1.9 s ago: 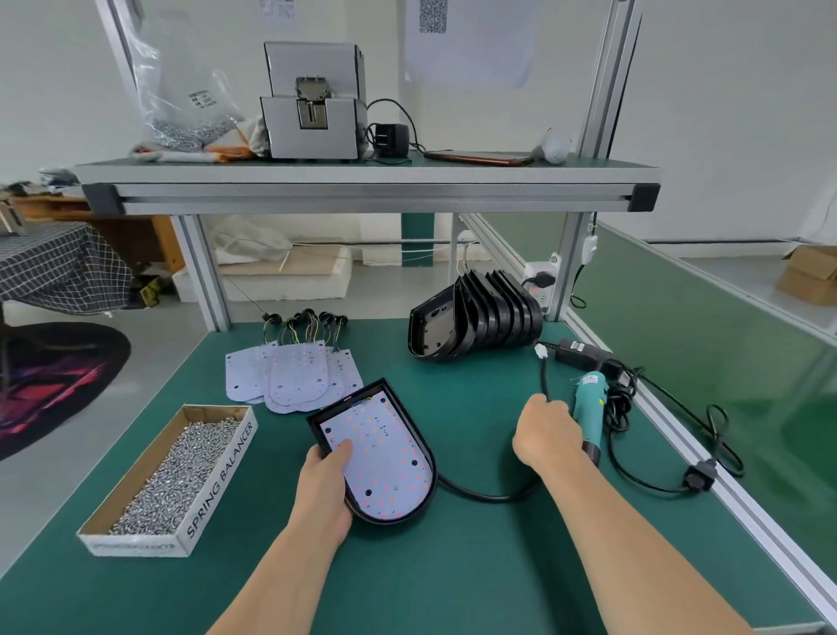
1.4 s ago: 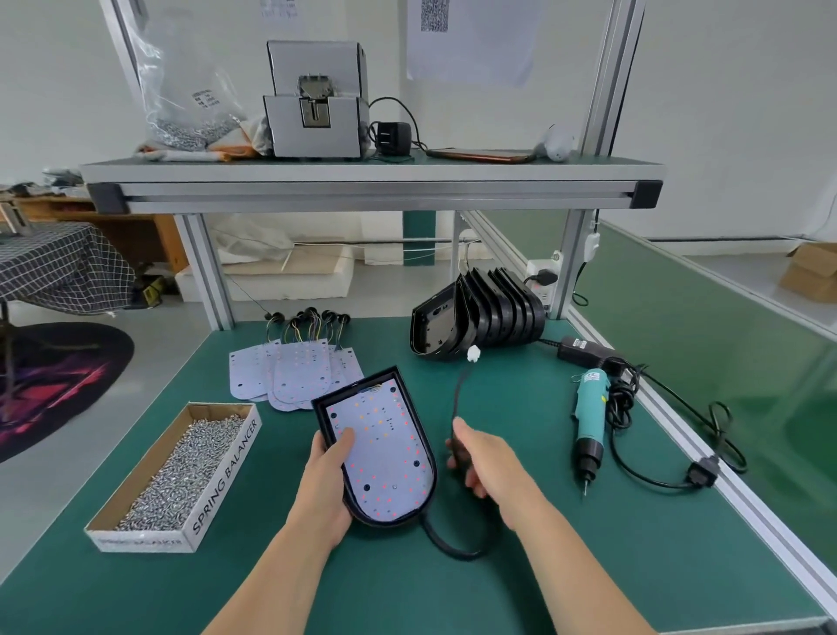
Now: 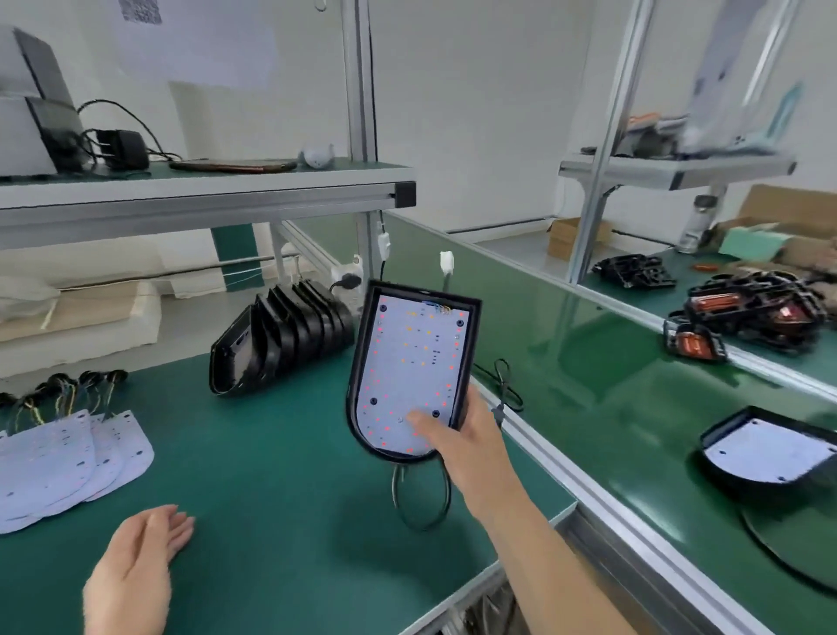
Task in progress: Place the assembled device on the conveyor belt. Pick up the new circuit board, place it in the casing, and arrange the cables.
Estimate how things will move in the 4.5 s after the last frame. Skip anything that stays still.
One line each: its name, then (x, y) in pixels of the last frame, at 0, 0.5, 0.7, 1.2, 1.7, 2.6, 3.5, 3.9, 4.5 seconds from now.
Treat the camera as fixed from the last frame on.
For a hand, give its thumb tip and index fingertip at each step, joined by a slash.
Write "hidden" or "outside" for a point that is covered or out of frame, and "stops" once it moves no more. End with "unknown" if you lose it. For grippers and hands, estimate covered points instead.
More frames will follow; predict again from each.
assembled black lamp with LED board and cable: (413, 371) hidden hidden hidden (706, 396) hidden hidden hidden hidden
black plastic casing: (237, 354) (237, 354) (237, 354) (237, 354) (237, 354) (237, 354) (237, 347) (213, 404) (232, 467)
black plastic casing: (264, 343) (264, 343) (264, 343) (264, 343) (264, 343) (264, 343) (264, 343) (248, 360) (245, 369)

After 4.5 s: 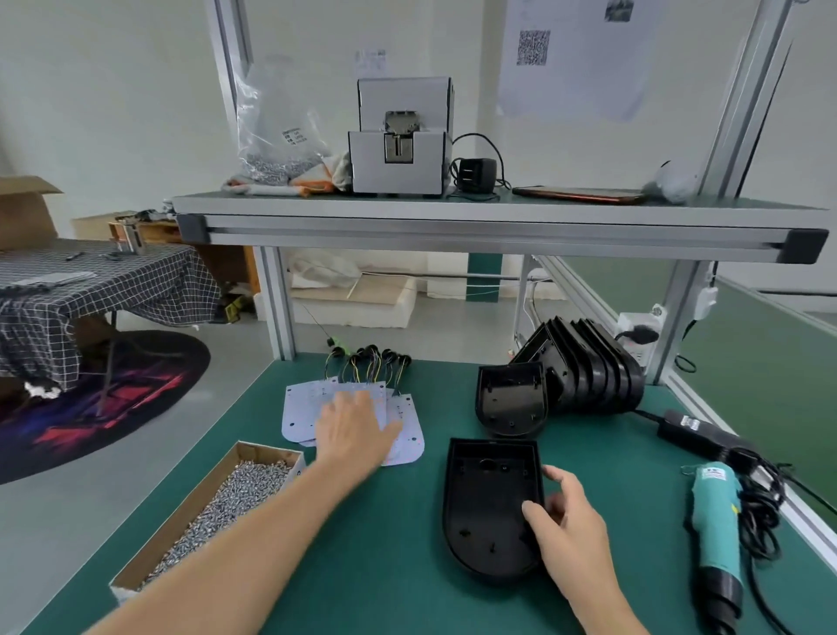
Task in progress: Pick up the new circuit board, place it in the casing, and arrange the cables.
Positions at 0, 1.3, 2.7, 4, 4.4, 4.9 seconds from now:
black plastic casing: (493, 507) (483, 520) outside stops
white LED circuit board with cable: (356, 410) (371, 404) (502, 571) (420, 516) (464, 566) (468, 562)
left hand: (398, 416)/(366, 404) (402, 435)/(347, 367) (490, 503)/(533, 524) (403, 486)/(425, 491) (441, 518)/(465, 531) (451, 511)/(473, 513)
right hand: (525, 503)/(535, 467) (519, 508)/(521, 471) (588, 436)/(565, 461) (571, 439)/(555, 458) (551, 475)/(537, 486) (566, 466)/(546, 470)

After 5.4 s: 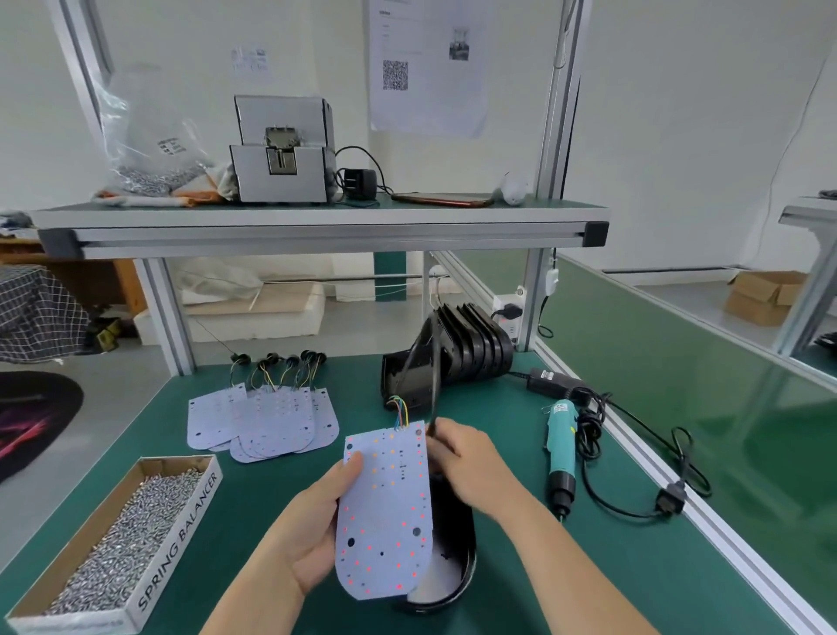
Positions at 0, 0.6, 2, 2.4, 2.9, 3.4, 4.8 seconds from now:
black plastic casing: (445, 537) (387, 524) (330, 444) (345, 446) (373, 488) (384, 489) (396, 492)
white LED circuit board with cable: (385, 512) (352, 516) (300, 448) (313, 465) (326, 502) (332, 507) (353, 514)
left hand: (362, 456)/(388, 457) (327, 457)/(357, 451) (267, 418)/(293, 407) (277, 423)/(303, 403) (306, 448)/(331, 432) (316, 453)/(341, 442) (355, 462)/(369, 455)
right hand: (424, 435)/(427, 453) (390, 420)/(391, 410) (423, 440)/(403, 427) (401, 473)/(393, 480) (398, 403)/(374, 366) (397, 422)/(392, 407) (399, 439)/(398, 407)

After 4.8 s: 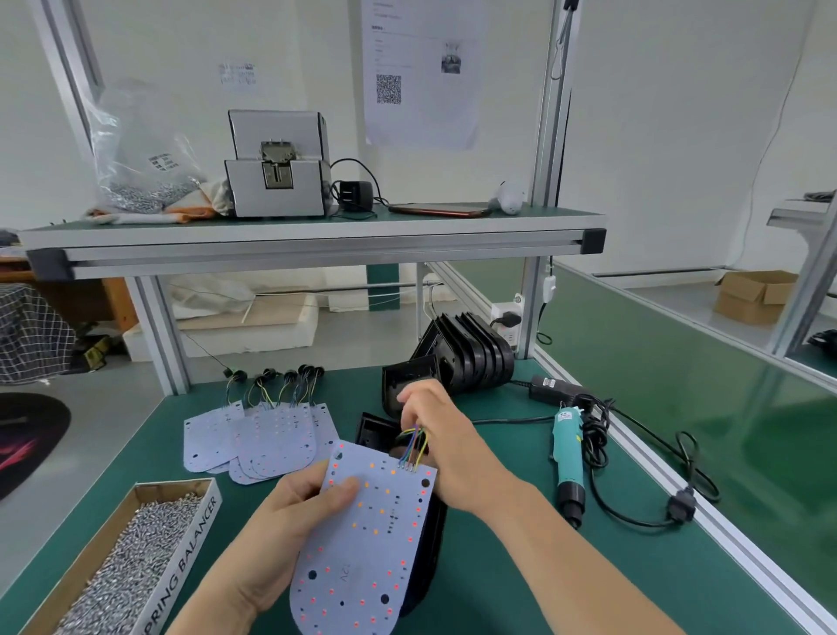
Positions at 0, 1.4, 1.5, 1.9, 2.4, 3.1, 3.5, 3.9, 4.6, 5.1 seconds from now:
black plastic casing: (412, 517) (425, 525) (429, 520) (427, 514) (433, 522) (417, 532) (391, 523) (397, 520) (390, 520) (379, 557)
white LED circuit board with cable: (362, 538) (372, 536) (379, 535) (395, 541) (381, 555) (376, 551) (387, 499) (395, 516) (390, 520) (380, 557)
left hand: (364, 483)/(377, 475) (376, 483)/(389, 478) (379, 484)/(396, 477) (392, 502)/(416, 492) (365, 506)/(382, 487) (359, 497)/(368, 486) (341, 462)/(359, 462) (358, 474)/(354, 433) (347, 489)/(310, 433) (356, 486)/(359, 469)
right hand: (407, 456)/(404, 423) (413, 460)/(424, 469) (416, 456)/(424, 461) (418, 452)/(412, 459) (419, 449)/(403, 457) (403, 470)/(416, 450) (418, 438)/(418, 454) (425, 446)/(419, 448) (419, 439)/(450, 392) (392, 473)/(373, 450)

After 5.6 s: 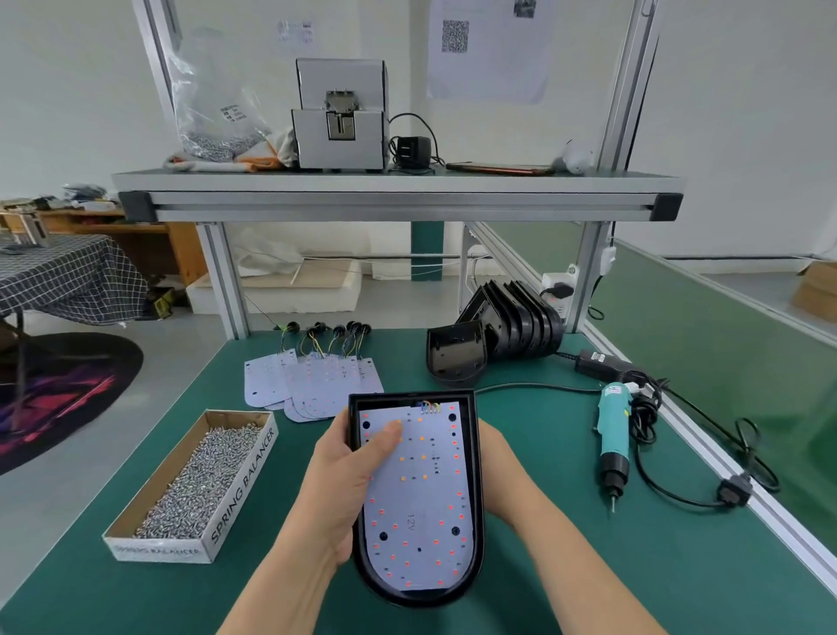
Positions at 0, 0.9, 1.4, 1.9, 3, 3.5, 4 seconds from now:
black plastic casing: (417, 498) (420, 499) (423, 490) (428, 470) (409, 543) (384, 541) (373, 464)
left hand: (402, 427)/(398, 409) (417, 426)/(411, 407) (419, 418)/(413, 402) (409, 473)/(401, 443) (390, 477)/(415, 471) (376, 489)/(382, 497) (395, 441)/(386, 419)
right hand: (436, 435)/(432, 441) (454, 417)/(461, 438) (454, 414)/(446, 412) (447, 457)/(426, 435) (394, 463)/(414, 478) (382, 461)/(398, 483) (441, 413)/(455, 433)

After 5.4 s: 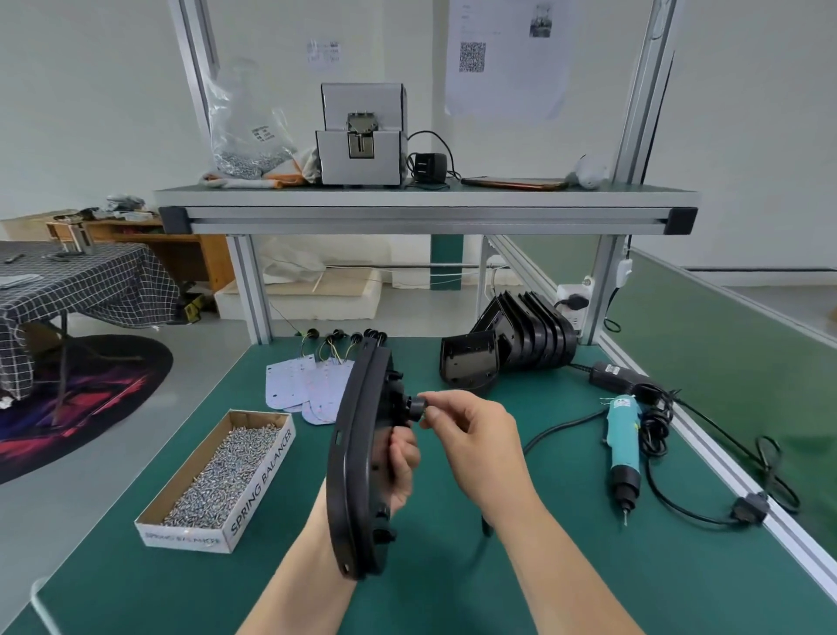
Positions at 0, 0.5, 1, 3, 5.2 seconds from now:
black plastic casing: hidden hidden (393, 475) hidden (432, 486)
right hand: (431, 409)/(414, 398) (417, 423)/(409, 403) (447, 416)/(424, 409) (450, 449)/(449, 424) (471, 456)/(461, 424)

